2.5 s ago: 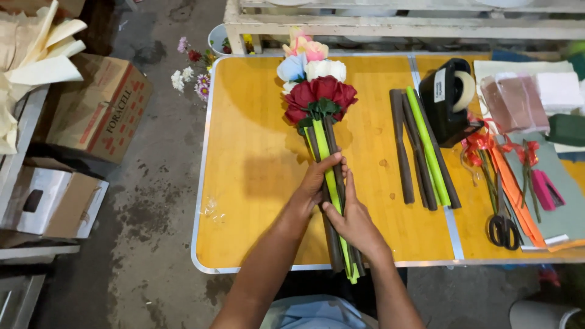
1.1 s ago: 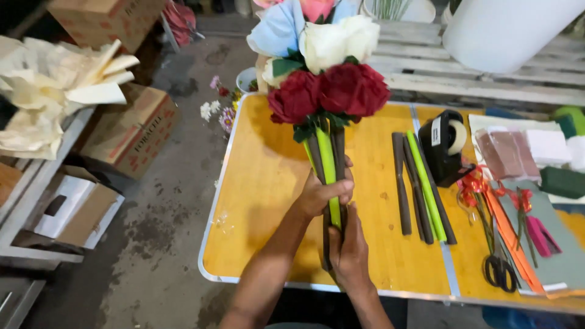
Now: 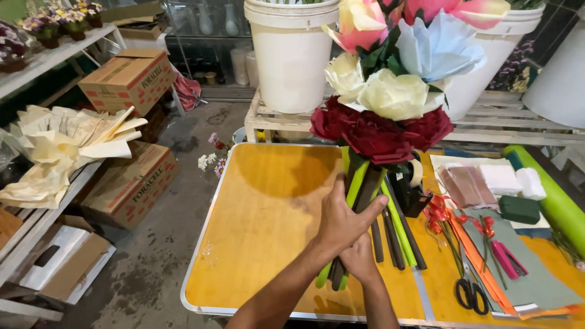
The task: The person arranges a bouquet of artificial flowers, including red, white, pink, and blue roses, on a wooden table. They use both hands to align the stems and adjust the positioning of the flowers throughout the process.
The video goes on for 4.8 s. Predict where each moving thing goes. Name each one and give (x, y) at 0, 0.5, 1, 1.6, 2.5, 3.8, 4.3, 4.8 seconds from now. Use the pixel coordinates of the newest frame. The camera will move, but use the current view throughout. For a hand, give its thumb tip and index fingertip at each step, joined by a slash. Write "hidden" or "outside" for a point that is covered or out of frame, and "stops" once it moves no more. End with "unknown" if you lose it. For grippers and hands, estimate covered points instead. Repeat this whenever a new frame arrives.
bouquet of artificial roses with green and brown stems: (373, 155) (356, 159) (357, 179) (365, 192) (362, 213) (369, 209) (348, 203) (368, 229)
left hand: (388, 197)/(355, 177) (378, 212)/(372, 208) (369, 213)/(366, 208) (374, 234)/(364, 228) (379, 308)/(368, 289) (375, 282)/(362, 280) (369, 286)/(358, 279) (379, 313)/(370, 309)
right hand: (330, 233)/(333, 225) (329, 242)/(332, 247) (378, 246)/(385, 232) (386, 242)/(385, 234) (309, 306)/(316, 286) (309, 311)/(340, 278) (379, 302)/(374, 291) (382, 253)/(430, 235)

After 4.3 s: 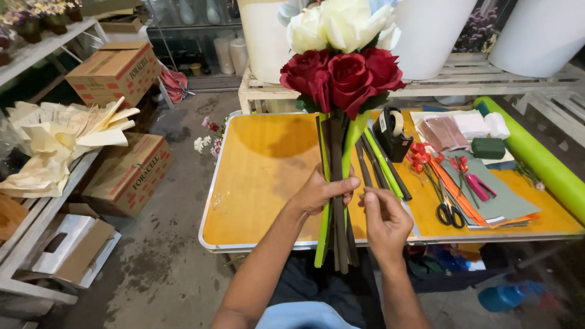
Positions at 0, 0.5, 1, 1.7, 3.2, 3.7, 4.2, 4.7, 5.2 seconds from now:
bouquet of artificial roses with green and brown stems: (340, 119) (357, 137) (354, 133) (354, 131) (342, 122) (343, 118) (342, 118) (331, 106) (334, 120)
left hand: (361, 182)/(352, 180) (371, 204)/(363, 202) (372, 200)/(366, 196) (372, 193)/(364, 192) (356, 178)/(345, 174) (353, 176)/(340, 172) (354, 179)/(340, 171) (346, 159)/(331, 158) (339, 167)/(329, 164)
right hand: (370, 193)/(365, 187) (369, 152)/(404, 130) (387, 153)/(393, 144) (397, 142)/(389, 130) (347, 158)/(349, 157) (344, 155)/(339, 157) (342, 148)/(339, 152) (333, 209)/(357, 176) (327, 147)/(332, 154)

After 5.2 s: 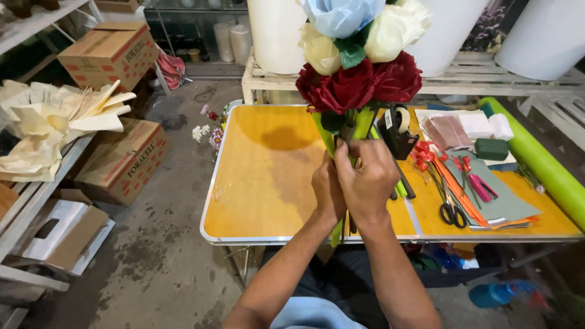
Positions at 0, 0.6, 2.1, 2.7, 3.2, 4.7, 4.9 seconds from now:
bouquet of artificial roses with green and brown stems: (349, 114) (348, 115) (384, 123) (382, 123) (380, 126) (355, 115) (350, 118)
left hand: (350, 163)/(339, 159) (356, 167)/(342, 160) (350, 156)/(348, 148) (343, 157)/(345, 151) (351, 169)/(343, 158) (351, 187)/(349, 174) (347, 191)/(353, 176)
right hand: (344, 142)/(349, 149) (349, 128)/(349, 134) (356, 137)/(358, 141) (368, 138)/(362, 145) (376, 141)/(378, 145) (400, 163)/(388, 161) (377, 158)/(375, 156)

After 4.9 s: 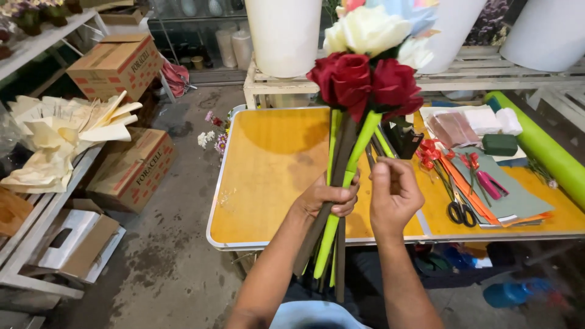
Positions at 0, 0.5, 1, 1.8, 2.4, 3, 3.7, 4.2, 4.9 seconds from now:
bouquet of artificial roses with green and brown stems: (353, 121) (360, 130) (359, 133) (337, 142) (330, 136) (348, 138) (349, 138) (356, 140) (339, 117)
left hand: (352, 195)/(357, 179) (362, 206)/(360, 193) (364, 208)/(359, 196) (320, 219)/(340, 203) (319, 210)/(337, 199) (345, 215)/(352, 204) (351, 210)/(358, 194) (363, 212)/(360, 205) (356, 167)/(342, 160)
right hand: (381, 161)/(379, 159) (373, 149)/(374, 153) (359, 151)/(360, 161) (359, 155)/(358, 152) (348, 160)/(354, 162) (372, 147)/(364, 154) (370, 143)/(370, 149) (378, 145)/(368, 155) (341, 220)/(364, 173)

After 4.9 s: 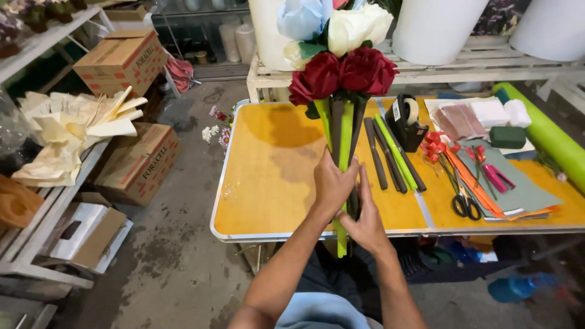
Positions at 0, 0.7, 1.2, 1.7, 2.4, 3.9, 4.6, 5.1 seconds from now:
bouquet of artificial roses with green and brown stems: (340, 108) (382, 107) (393, 103) (385, 97) (340, 110) (327, 92) (340, 71) (336, 73)
left hand: (357, 159)/(343, 152) (386, 163)/(367, 152) (393, 164)/(371, 151) (389, 189)/(359, 143) (350, 195)/(341, 197) (345, 138)/(337, 141) (351, 109)/(345, 112) (345, 107)/(336, 110)
right hand: (341, 211)/(365, 164) (365, 190)/(386, 155) (366, 201)/(378, 181) (335, 206)/(338, 201) (311, 218)/(320, 220) (321, 187)/(325, 182) (323, 157)/(325, 153) (317, 158)/(317, 156)

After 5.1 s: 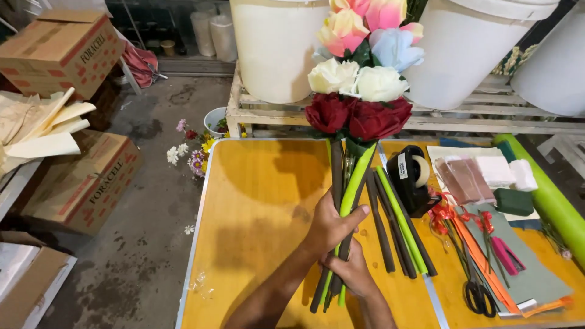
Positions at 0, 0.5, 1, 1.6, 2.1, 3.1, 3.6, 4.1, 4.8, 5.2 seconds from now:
bouquet of artificial roses with green and brown stems: (353, 148) (345, 146) (346, 145) (336, 144) (319, 145) (322, 141) (320, 133) (315, 135) stops
left hand: (368, 207)/(353, 204) (360, 203)/(348, 201) (360, 204)/(354, 209) (357, 198)/(351, 208) (347, 190)/(347, 200) (344, 197)/(336, 195) (344, 184)/(329, 193) (335, 189)/(330, 183) (341, 196)/(331, 194) (339, 196)/(335, 193)
right hand: (322, 256)/(323, 252) (320, 252)/(321, 249) (322, 249)/(328, 241) (322, 246)/(337, 214) (317, 240)/(333, 219) (342, 186)/(344, 178) (331, 180)/(344, 162) (319, 173)/(316, 156) (335, 166)/(346, 144) (337, 172)/(345, 147)

